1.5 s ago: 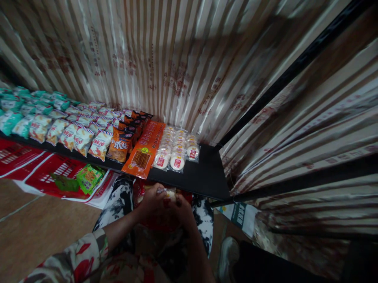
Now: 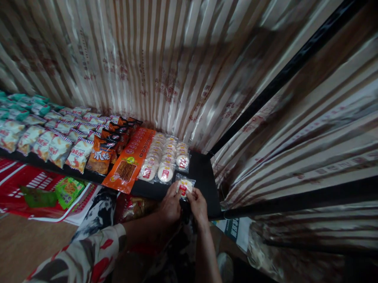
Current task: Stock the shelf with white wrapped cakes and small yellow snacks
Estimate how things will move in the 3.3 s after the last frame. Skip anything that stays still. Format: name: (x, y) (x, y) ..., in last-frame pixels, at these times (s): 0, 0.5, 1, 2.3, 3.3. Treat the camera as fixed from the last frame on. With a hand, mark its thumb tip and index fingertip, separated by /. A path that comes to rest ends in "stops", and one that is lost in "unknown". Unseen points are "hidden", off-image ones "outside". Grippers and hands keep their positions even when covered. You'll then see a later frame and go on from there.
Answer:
white wrapped cake with red label: (185, 188) (187, 183) (186, 176) (183, 169) (182, 169)
left hand: (177, 205)/(183, 188) (179, 202)/(185, 184) (182, 196)/(185, 179) (183, 191)/(184, 174) (183, 196)/(184, 184)
right hand: (186, 191)/(187, 189) (189, 186)/(190, 184) (189, 178)/(188, 177) (187, 171)/(188, 169) (188, 177)/(191, 174)

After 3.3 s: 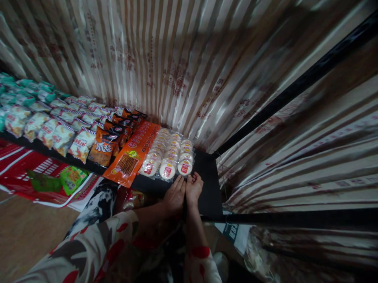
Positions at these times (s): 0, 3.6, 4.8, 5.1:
white wrapped cake with red label: hidden (141, 212) (154, 208) (161, 200)
left hand: (184, 195)/(185, 183) (137, 218)/(136, 215) (149, 215)/(150, 211) (159, 206)/(158, 202)
right hand: (191, 176)/(195, 173) (151, 208)/(149, 203) (155, 201)/(156, 193) (168, 198)/(170, 190)

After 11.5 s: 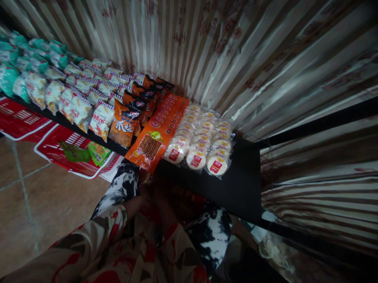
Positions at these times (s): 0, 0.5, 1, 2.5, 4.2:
white wrapped cake with red label: hidden hidden hidden (164, 208) (184, 195)

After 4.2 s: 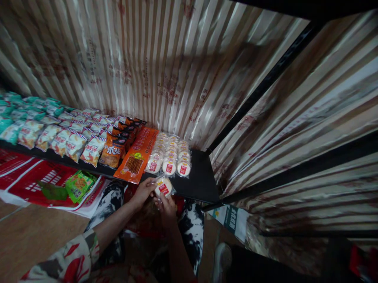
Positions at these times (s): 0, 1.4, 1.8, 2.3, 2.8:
white wrapped cake with red label: (163, 187) (171, 187) (157, 176) (155, 172) (153, 171)
left hand: (158, 184)/(158, 183) (166, 182)/(167, 181) (152, 175)/(151, 167) (150, 177)/(153, 169) (151, 175)/(152, 169)

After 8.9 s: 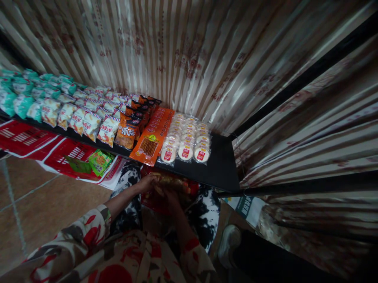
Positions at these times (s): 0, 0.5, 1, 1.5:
left hand: (154, 186)/(155, 186) (151, 190)/(153, 191) (150, 191)/(157, 190) (154, 187)/(164, 187)
right hand: (162, 187)/(161, 186) (163, 189)/(164, 184) (163, 197)/(162, 186) (166, 192)/(165, 192)

